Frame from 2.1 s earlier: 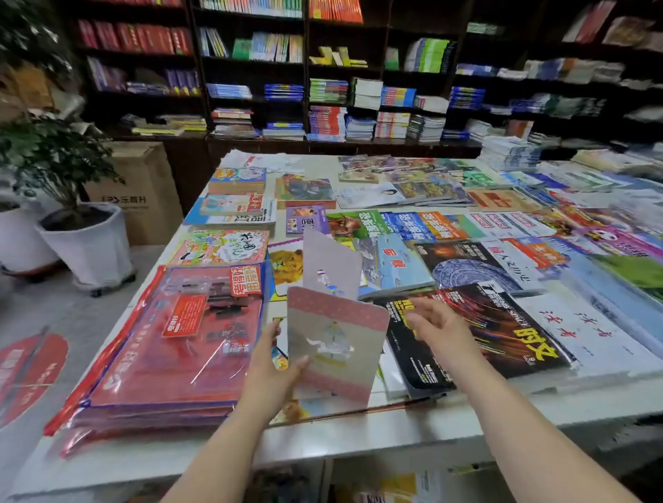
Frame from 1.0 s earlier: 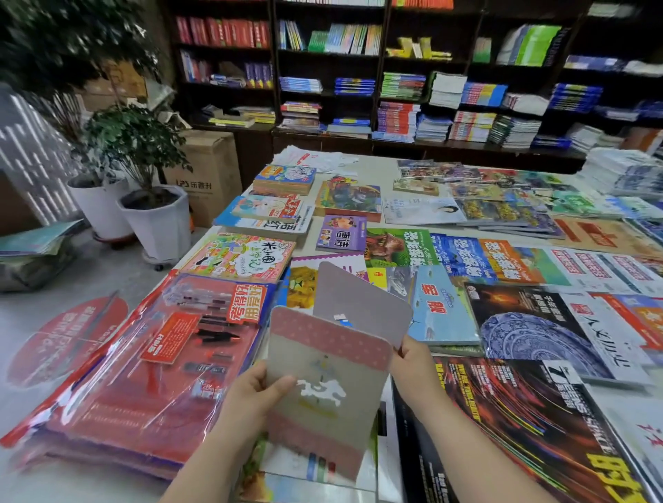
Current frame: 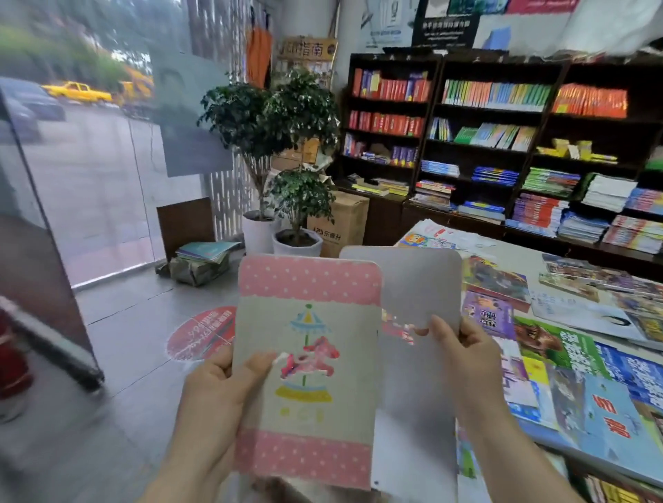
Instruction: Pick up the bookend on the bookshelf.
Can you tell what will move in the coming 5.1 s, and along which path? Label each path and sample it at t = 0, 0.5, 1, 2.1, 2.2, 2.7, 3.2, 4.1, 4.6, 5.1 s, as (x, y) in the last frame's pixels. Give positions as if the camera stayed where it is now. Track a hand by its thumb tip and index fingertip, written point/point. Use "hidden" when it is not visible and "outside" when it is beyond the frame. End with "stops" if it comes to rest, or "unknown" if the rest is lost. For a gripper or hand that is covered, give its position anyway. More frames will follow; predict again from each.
pink and white carousel metal bookend: (308, 370) (18, 344) (129, 249) (324, 194) (332, 191) (373, 179) (414, 176) (505, 191) (564, 196) (618, 173)
pink and white carousel metal bookend: (414, 330) (134, 281) (203, 222) (353, 184) (362, 181) (396, 170) (430, 168) (513, 183) (575, 186) (636, 170)
left hand: (290, 373)/(283, 351) outside (120, 241)/(115, 242) (320, 190)/(319, 191) (330, 187)/(328, 187) (370, 175)/(370, 174) (411, 173)/(412, 172) (505, 189)/(506, 187) (562, 193)/(564, 191) (614, 169)/(615, 168)
right hand: (429, 317)/(424, 328) (184, 277)/(166, 284) (230, 227)/(221, 231) (366, 192)/(363, 192) (374, 189)/(371, 189) (407, 178)/(403, 178) (440, 176)/(436, 174) (524, 191)/(517, 190) (587, 194)/(581, 194) (649, 171)/(645, 174)

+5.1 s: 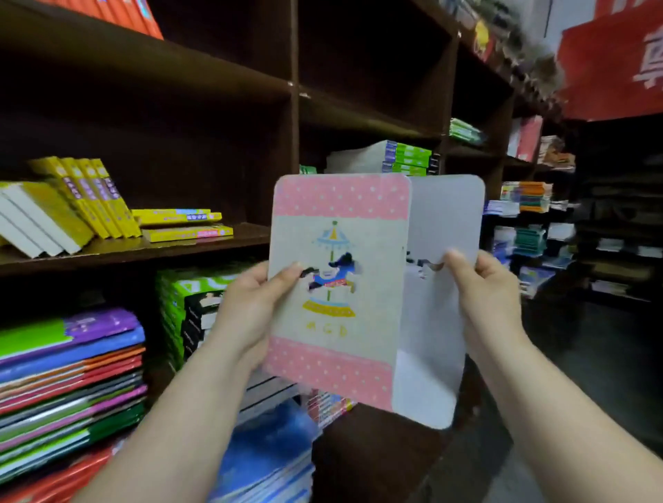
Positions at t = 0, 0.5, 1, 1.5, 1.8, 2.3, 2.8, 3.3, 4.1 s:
pink and white carousel metal bookend: (335, 285) (211, 177) (200, 167) (231, 173) (239, 175) (242, 172) (242, 167) (240, 167) (236, 173)
pink and white carousel metal bookend: (435, 270) (331, 171) (287, 163) (291, 174) (292, 175) (283, 171) (282, 172) stops
left hand: (298, 266)/(308, 264) (194, 170)/(223, 169) (174, 157)/(186, 154) (207, 158)/(213, 159) (217, 157)/(221, 157) (225, 161)/(239, 168) (214, 225)/(206, 199) (190, 230)/(192, 218) (160, 236)/(165, 227)
right hand: (441, 252)/(433, 270) (358, 158)/(364, 169) (308, 150)/(300, 158) (300, 163)/(287, 162) (296, 174)/(299, 153) (258, 200)/(260, 185) (252, 211)/(241, 214) (252, 209)/(248, 224) (247, 213)/(247, 229)

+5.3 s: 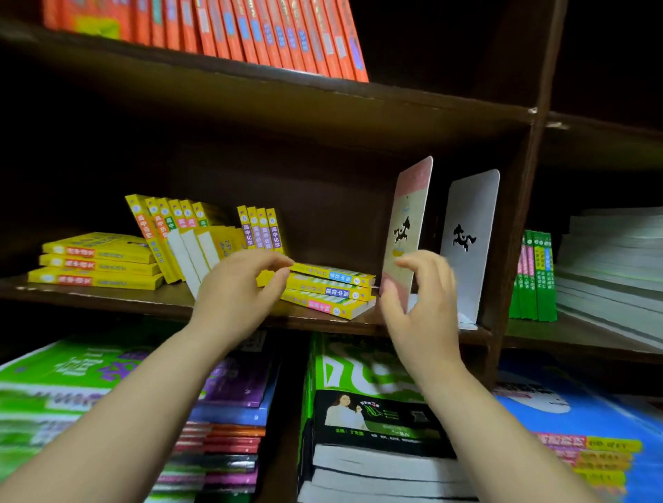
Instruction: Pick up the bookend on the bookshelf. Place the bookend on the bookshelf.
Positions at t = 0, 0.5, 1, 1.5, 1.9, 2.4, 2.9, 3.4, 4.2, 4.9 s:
pink and white carousel metal bookend: (406, 236) (406, 236) (406, 236) (407, 238) (406, 236) (408, 236) (408, 237) (400, 234) (402, 236) (375, 234)
pink and white carousel metal bookend: (468, 243) (468, 243) (468, 243) (468, 243) (468, 243) (468, 243) (464, 240) (462, 240) (458, 240) (454, 238)
left hand: (289, 263)/(292, 255) (189, 258)/(151, 211) (236, 257)/(205, 207) (244, 257)/(221, 220) (248, 259)/(223, 219) (261, 233)/(234, 201) (436, 242)/(396, 203) (404, 246)/(399, 223) (400, 245)/(406, 196) (372, 242)/(388, 217)
right hand: (386, 277)/(386, 262) (245, 297)/(275, 238) (299, 252)/(334, 227) (394, 282)/(416, 276) (404, 282)/(402, 305) (409, 276)/(415, 293) (437, 294)/(429, 294) (445, 305)/(437, 319) (441, 299)/(421, 308) (434, 300)/(421, 317)

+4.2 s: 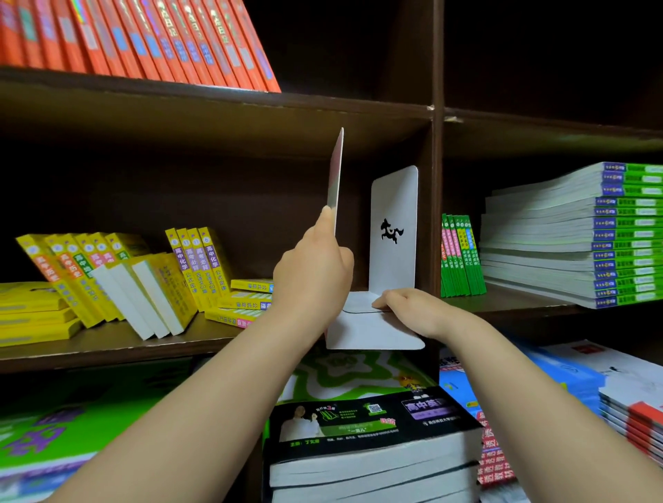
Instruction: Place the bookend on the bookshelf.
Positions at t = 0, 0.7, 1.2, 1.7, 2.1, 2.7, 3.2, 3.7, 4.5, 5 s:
pink and white carousel metal bookend: (335, 236) (305, 240) (273, 245) (90, 325) outside outside outside outside outside outside
left hand: (329, 245)/(330, 197) (298, 248)/(313, 220) (253, 255)/(283, 221) (5, 334)/(66, 294) outside outside outside outside outside outside
right hand: (381, 291)/(366, 303) (375, 293)/(367, 311) (314, 253)/(321, 228) (176, 315)/(160, 322) (57, 434)/(35, 461) outside outside outside outside outside

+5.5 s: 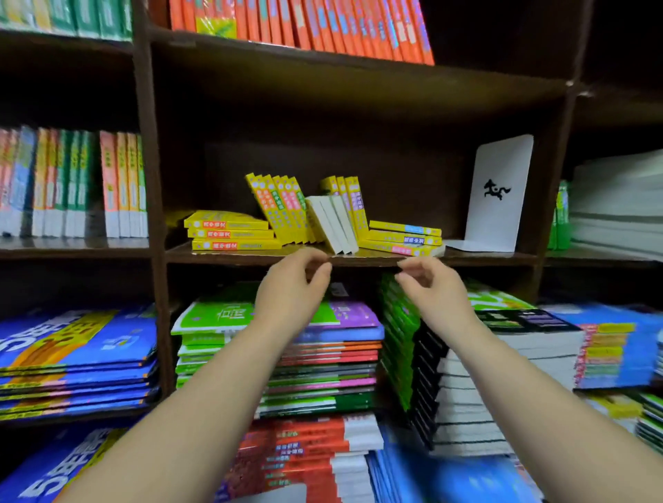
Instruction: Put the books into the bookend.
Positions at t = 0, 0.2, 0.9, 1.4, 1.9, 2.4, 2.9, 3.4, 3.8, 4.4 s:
bunch of three small yellow books: (404, 240) (404, 240) (413, 239) (415, 239) (422, 235) (415, 203) (404, 216) (400, 215) (402, 209) (449, 207)
left hand: (325, 258)/(327, 254) (379, 245)/(378, 235) (424, 257)/(409, 236) (427, 259)/(416, 208) (416, 241)/(423, 214) (422, 186)/(406, 189) (421, 207)/(396, 194) (407, 215)/(389, 201) (409, 207)/(388, 199) (459, 206)/(430, 200)
right hand: (398, 273)/(393, 264) (432, 240)/(428, 230) (425, 210)/(418, 219) (421, 216)/(425, 231) (438, 210)/(423, 229) (432, 199)/(428, 187) (417, 183)/(400, 192) (415, 192)/(405, 198) (475, 224)/(461, 220) (513, 209)/(534, 188)

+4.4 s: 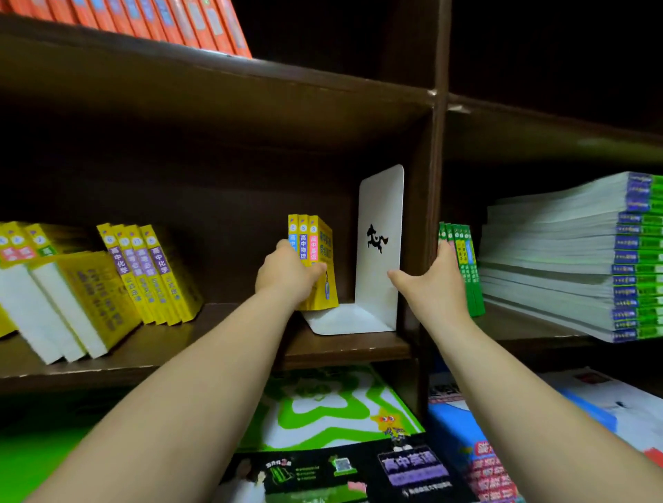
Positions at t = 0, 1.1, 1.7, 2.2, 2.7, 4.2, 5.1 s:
pink and white carousel metal bookend: (380, 243) (380, 243) (380, 243) (378, 231) (351, 231) (354, 231) (341, 232)
bunch of three small yellow books: (312, 262) (334, 266) (333, 265) (346, 271) (326, 270) (332, 271) (307, 272)
left hand: (325, 261)/(293, 251) (351, 337)/(331, 300) (320, 299)/(322, 242) (351, 329)/(337, 321) (320, 325)/(303, 326) (314, 271)/(326, 251) (241, 237)/(255, 232)
right hand: (390, 267)/(421, 236) (336, 298)/(308, 264) (335, 277)/(325, 243) (344, 281)/(337, 248) (325, 286)/(312, 251) (348, 289)/(336, 247) (302, 268)/(297, 237)

